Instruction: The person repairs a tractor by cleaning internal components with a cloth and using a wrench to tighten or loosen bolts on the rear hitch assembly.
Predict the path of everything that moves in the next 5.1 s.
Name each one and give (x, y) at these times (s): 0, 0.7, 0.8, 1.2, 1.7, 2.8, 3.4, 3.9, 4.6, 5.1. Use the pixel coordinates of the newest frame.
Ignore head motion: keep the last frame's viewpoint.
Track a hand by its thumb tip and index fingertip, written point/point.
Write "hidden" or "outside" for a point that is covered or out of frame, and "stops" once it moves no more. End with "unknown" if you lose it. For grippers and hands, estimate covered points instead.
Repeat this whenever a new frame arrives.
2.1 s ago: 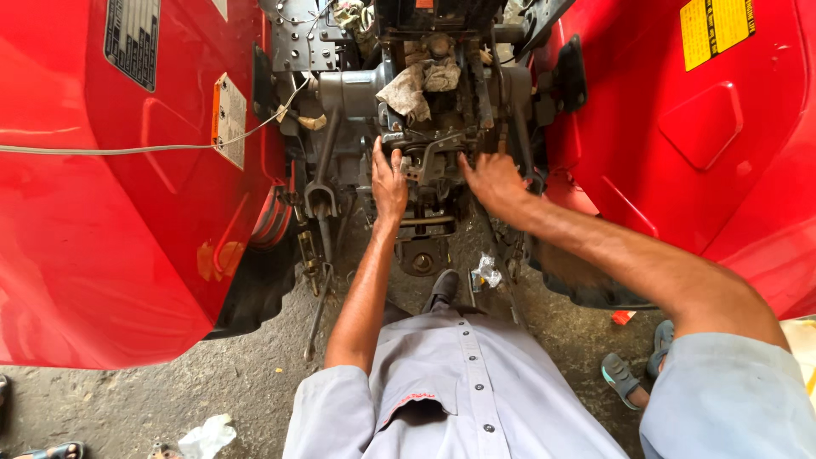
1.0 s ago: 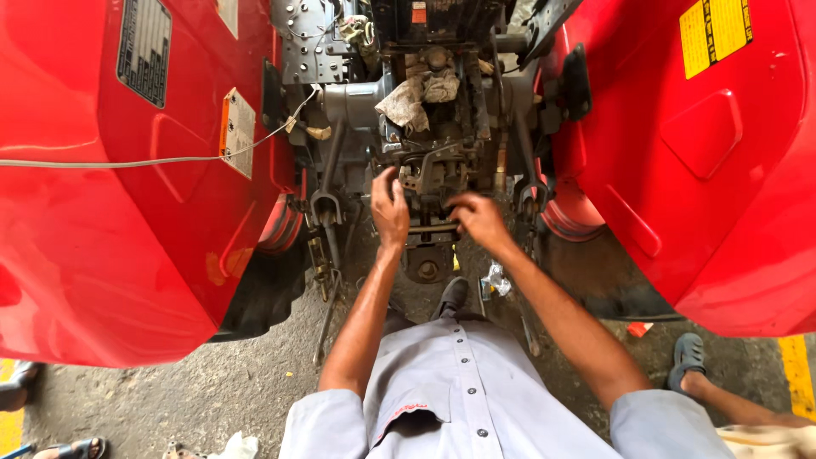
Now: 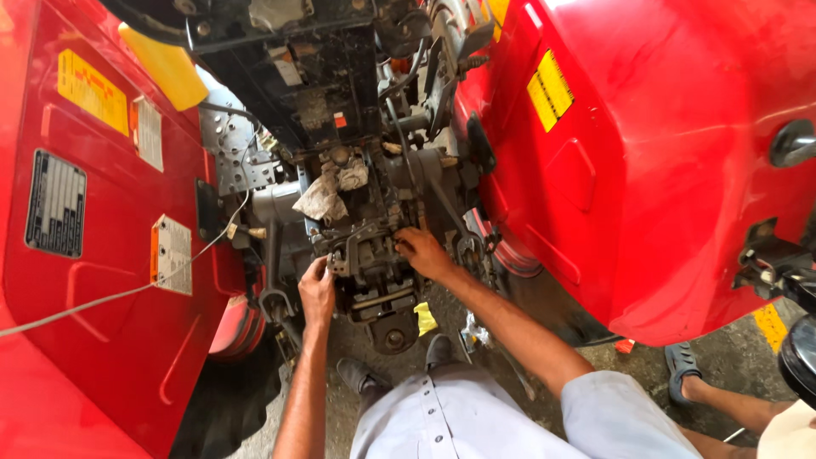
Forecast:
left hand: (331, 261)/(329, 256) (338, 255)/(342, 262) (337, 255)/(342, 262) (335, 253)/(341, 266) (344, 266)/(335, 255) (328, 311)/(328, 302) (296, 304)/(301, 291) (177, 308)/(186, 284) (303, 290)/(314, 270) (422, 237)/(422, 220)
right hand: (397, 246)/(397, 237) (408, 245)/(409, 250) (413, 244)/(408, 244) (417, 257)/(405, 241) (417, 274)/(406, 246) (414, 280)/(413, 248) (379, 319)/(371, 302) (268, 306)/(253, 282) (594, 314)/(593, 272) unknown

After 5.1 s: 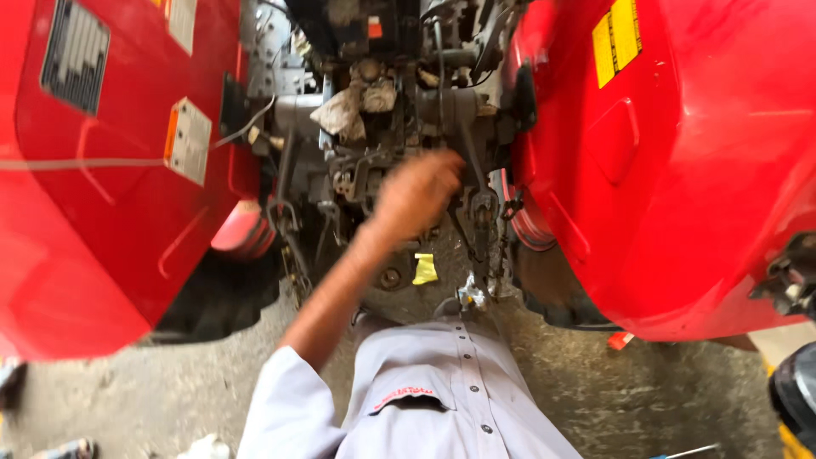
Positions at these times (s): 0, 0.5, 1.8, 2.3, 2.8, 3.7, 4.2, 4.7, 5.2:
dirty off-white cloth rag: (348, 111) (386, 134) (256, 120) (304, 116) (312, 116) (317, 116) hidden hidden hidden
steel bolt: hidden hidden hidden outside (584, 72) (425, 225) (409, 196) (405, 188) (406, 181)
left hand: (443, 183)/(447, 164) (373, 120)/(383, 125) (324, 120)/(312, 94) (349, 139)/(339, 117) (360, 138)/(348, 113) (389, 158)/(379, 126) (383, 153)/(374, 126) (356, 171)/(352, 170) (376, 190)/(362, 182)

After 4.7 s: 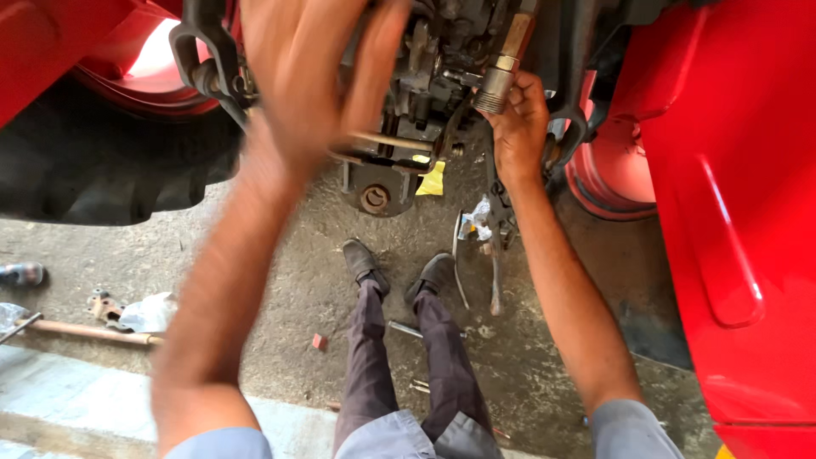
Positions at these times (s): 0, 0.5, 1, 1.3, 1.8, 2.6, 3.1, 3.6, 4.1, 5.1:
steel bolt: (460, 77) (464, 65) (463, 52) (462, 45) (456, 43) (460, 48) (465, 48) (457, 51) (466, 55) (463, 59)
left hand: (385, 28)/(377, 22) (409, 68)/(386, 45) (424, 71)/(406, 47) (422, 69)/(407, 52) (417, 71)/(403, 54) (415, 75)/(410, 67) (414, 75)/(408, 77) (418, 76)/(410, 64) (425, 73)/(413, 59) (426, 75)/(414, 60)
right hand: (494, 101)/(506, 78) (475, 86)/(475, 60) (464, 65)/(467, 44) (460, 58)/(465, 37) (457, 54)/(462, 35) (467, 62)/(472, 45) (469, 58)/(473, 40) (467, 63)/(475, 52) (471, 41)/(472, 46) (480, 55)/(479, 64)

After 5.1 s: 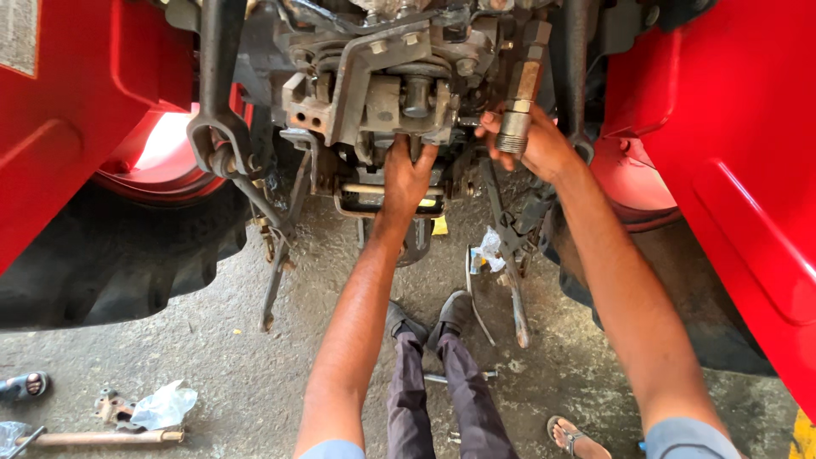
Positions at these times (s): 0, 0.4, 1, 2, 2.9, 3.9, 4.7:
dirty off-white cloth rag: (389, 5) (389, 5) (389, 5) (389, 5) outside outside outside
steel bolt: (469, 122) (481, 121) (477, 123) (487, 122) hidden hidden hidden
left hand: (434, 139)/(419, 125) (438, 138)/(423, 123) (440, 142)/(427, 128) (457, 168)/(456, 160) (481, 144)/(489, 153) outside outside
right hand: (486, 118)/(484, 125) (481, 138)/(494, 117) (496, 122)/(494, 121) (519, 124)/(506, 129) outside (455, 241)/(529, 29) unknown

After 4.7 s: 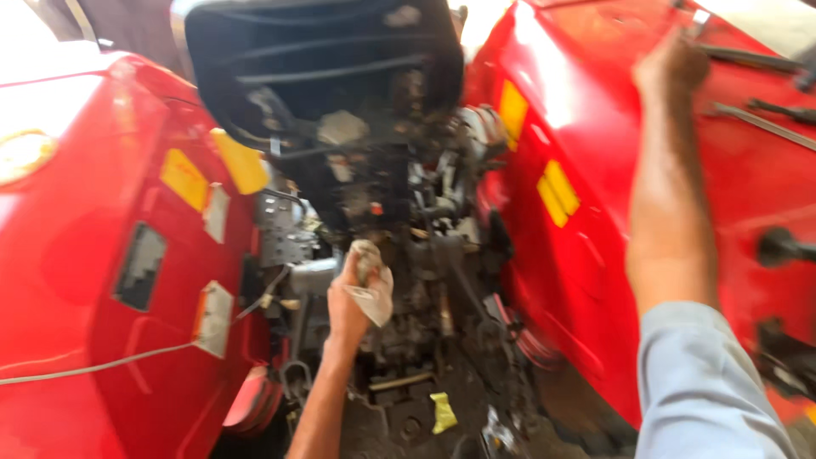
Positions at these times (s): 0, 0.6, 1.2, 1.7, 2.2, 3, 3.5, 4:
dirty off-white cloth rag: (371, 283) (374, 267) (384, 266) stops
silver ring wrench: (695, 28) (529, 232) (489, 348) (489, 364) (484, 379) (499, 377) (494, 378) (487, 379)
left hand: (377, 269)/(365, 252) (370, 276)/(374, 256) (453, 298)/(447, 275) (457, 289)/(447, 273) (457, 285)/(447, 270) (460, 290)/(449, 275) stops
right hand: (644, 54)/(678, 32) (564, 223)/(559, 222) (489, 374)/(502, 349) (485, 372)/(494, 350) (477, 355)/(479, 347) (483, 342)/(484, 346) (474, 359)/(476, 356) (474, 349)/(473, 352)

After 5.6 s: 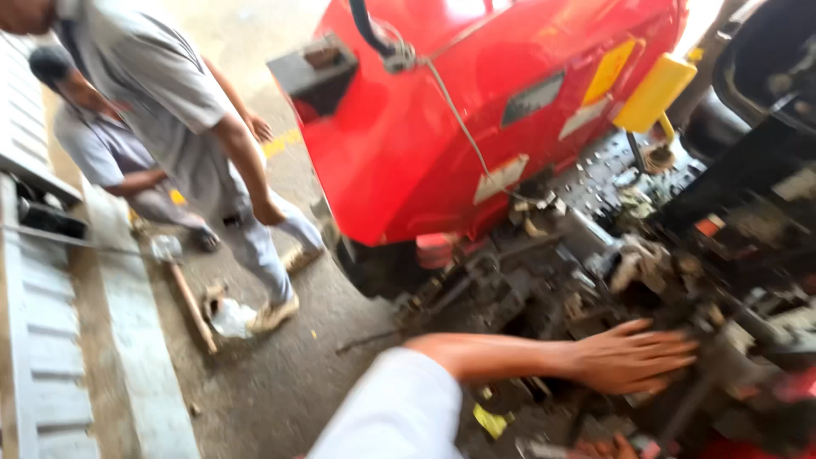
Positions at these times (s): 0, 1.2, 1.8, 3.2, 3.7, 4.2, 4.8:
silver ring wrench: hidden (480, 399) (506, 418) (549, 438) (554, 443) (588, 444) outside
left hand: (655, 391)/(681, 361) (481, 425)/(491, 433) (501, 445)/(506, 452) (537, 458)/outside (547, 456)/outside outside outside

